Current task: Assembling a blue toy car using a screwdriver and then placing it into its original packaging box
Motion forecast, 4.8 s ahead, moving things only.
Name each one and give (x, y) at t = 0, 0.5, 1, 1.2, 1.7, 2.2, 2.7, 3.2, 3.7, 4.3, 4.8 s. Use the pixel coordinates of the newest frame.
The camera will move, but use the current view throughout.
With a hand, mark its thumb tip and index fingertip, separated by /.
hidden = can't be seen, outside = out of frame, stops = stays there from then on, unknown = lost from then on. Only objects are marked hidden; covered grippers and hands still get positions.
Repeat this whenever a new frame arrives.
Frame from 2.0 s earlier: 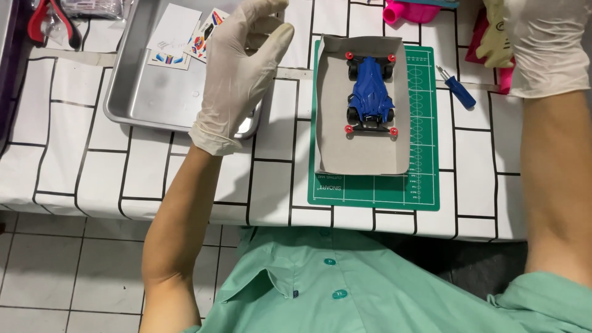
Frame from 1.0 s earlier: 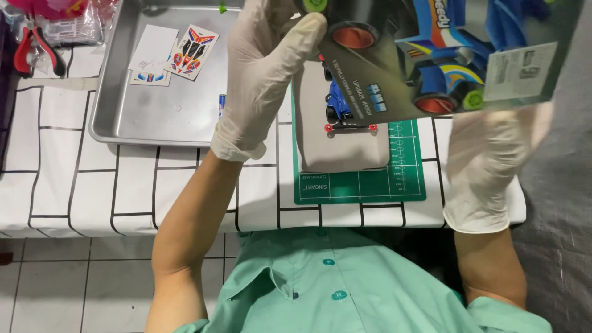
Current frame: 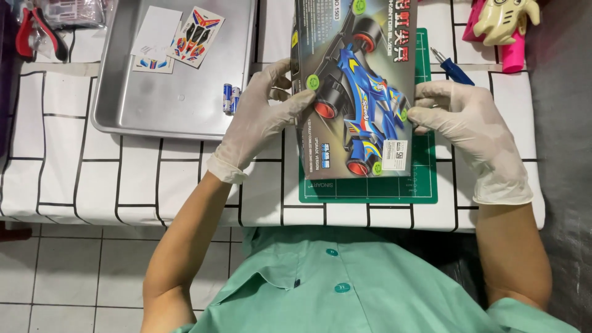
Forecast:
printed toy car box lid: (356, 83) (353, 79) (352, 81) (351, 79) (349, 86) (348, 91) (342, 97) (341, 100) (340, 105) (341, 99) (342, 97)
left hand: (315, 93)/(302, 62) (316, 69)/(311, 63) (330, 0)/outside (340, 8)/(303, 25) (325, 23)/(294, 36) (394, 23)/(355, 17) (383, 31)/(366, 30) (382, 33)/(362, 38) (373, 48)/(375, 3) (318, 116)/(289, 82) (312, 113)/(295, 77)
right hand: (408, 114)/(411, 96) (401, 95)/(404, 90) (400, 98)/(403, 91) (400, 97)/(402, 90) (400, 98)/(402, 89) (399, 97)/(406, 87) (392, 101)/(393, 92) (389, 103)/(384, 96) (384, 106)/(387, 87) (382, 108)/(384, 89) (387, 104)/(385, 87)

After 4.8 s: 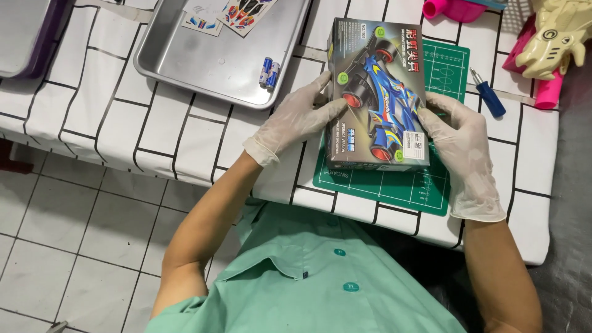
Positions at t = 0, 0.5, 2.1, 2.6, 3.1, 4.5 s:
printed toy car box lid: (377, 93) (386, 86) (427, 54) (427, 55) (425, 53) (397, 62)
white-backed sticker sheet: (207, 6) (207, 6) hidden hidden (266, 23) (368, 139)
left hand: (348, 100)/(335, 66) (340, 67)/(320, 25) unknown
right hand: (419, 109)/(419, 94) (457, 99)/(445, 79) (461, 101)/(498, 53) (463, 99)/(498, 55) (462, 95)/(495, 55) (433, 127)/(463, 78)

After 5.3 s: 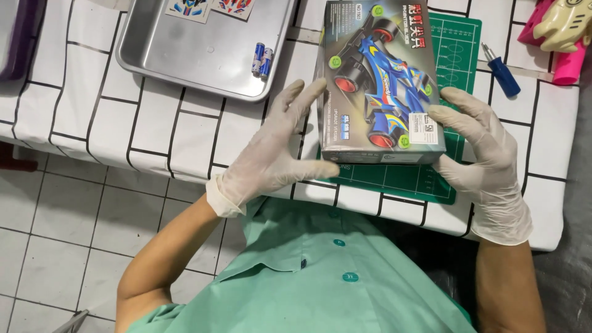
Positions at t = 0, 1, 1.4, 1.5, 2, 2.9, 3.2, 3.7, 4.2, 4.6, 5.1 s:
printed toy car box lid: (381, 78) (387, 77) (392, 71) (388, 75) (393, 72) (398, 76) (395, 78) (395, 79) (393, 75) (396, 68) (395, 39)
left hand: (339, 174)/(325, 83) (337, 160)/(336, 101) (349, 157)/(325, 86) (350, 157)/(321, 81) (349, 153)/(348, 97) (335, 147)/(354, 110) (365, 145)/(360, 87) (393, 76)/(387, 21) (368, 65)/(346, 48) (377, 53)/(359, 33) (366, 11)/(351, 4)
right hand: (433, 151)/(439, 112) (427, 159)/(442, 112) (427, 160)/(450, 106) (428, 161)/(448, 109) (432, 159)/(449, 109) (431, 160)/(440, 119) (446, 154)/(436, 124) (418, 93)/(437, 36) (415, 84)/(443, 38) (422, 79)/(446, 40) (432, 68)/(454, 24)

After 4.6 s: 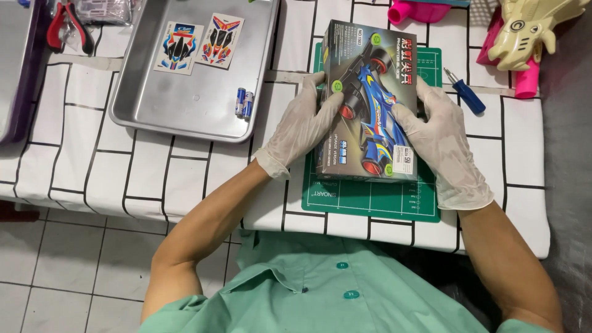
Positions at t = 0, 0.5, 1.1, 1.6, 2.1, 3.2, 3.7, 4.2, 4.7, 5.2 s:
printed toy car box lid: (368, 102) (362, 78) (360, 84) (358, 83) (356, 64) (368, 60) (365, 65) (358, 54) (228, 203) outside
left hand: (347, 92)/(331, 74) (330, 62)/(319, 52) (326, 66)/(310, 48) (322, 78)/(307, 54) (321, 57)/(303, 34) (329, 57)/(314, 25) (327, 60)/(314, 29) (326, 48)/(308, 9) (162, 169)/(209, 99) outside
right hand: (394, 109)/(411, 72) (399, 101)/(415, 60) (394, 134)/(413, 76) (397, 130)/(412, 80) (397, 110)/(410, 76) (405, 134)/(418, 115) (409, 135)/(414, 117) (401, 133)/(409, 121) outside/(258, 309) outside

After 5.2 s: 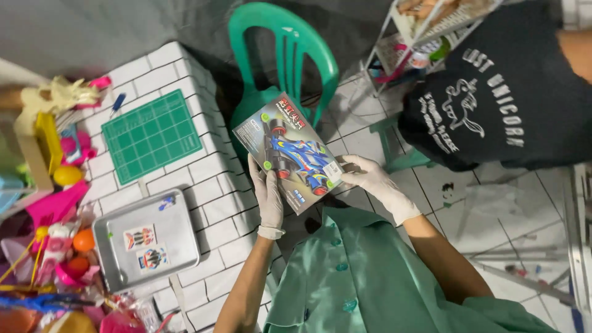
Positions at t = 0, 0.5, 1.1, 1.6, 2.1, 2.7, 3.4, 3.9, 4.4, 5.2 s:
printed toy car box lid: (288, 154) (470, 168) outside outside outside outside outside outside outside outside
left hand: (273, 168)/(249, 151) (412, 165)/(396, 133) (457, 182)/(461, 165) (323, 212)/(324, 217) (366, 205)/(360, 206) (357, 223)/(354, 224) (371, 222)/(370, 224) (353, 219)/(354, 218) (348, 219)/(343, 218) (293, 194)/(293, 191)
right hand: (338, 176)/(338, 156) (452, 212)/(462, 194) (527, 258)/(544, 249) outside outside outside outside outside outside (428, 226)/(424, 222)

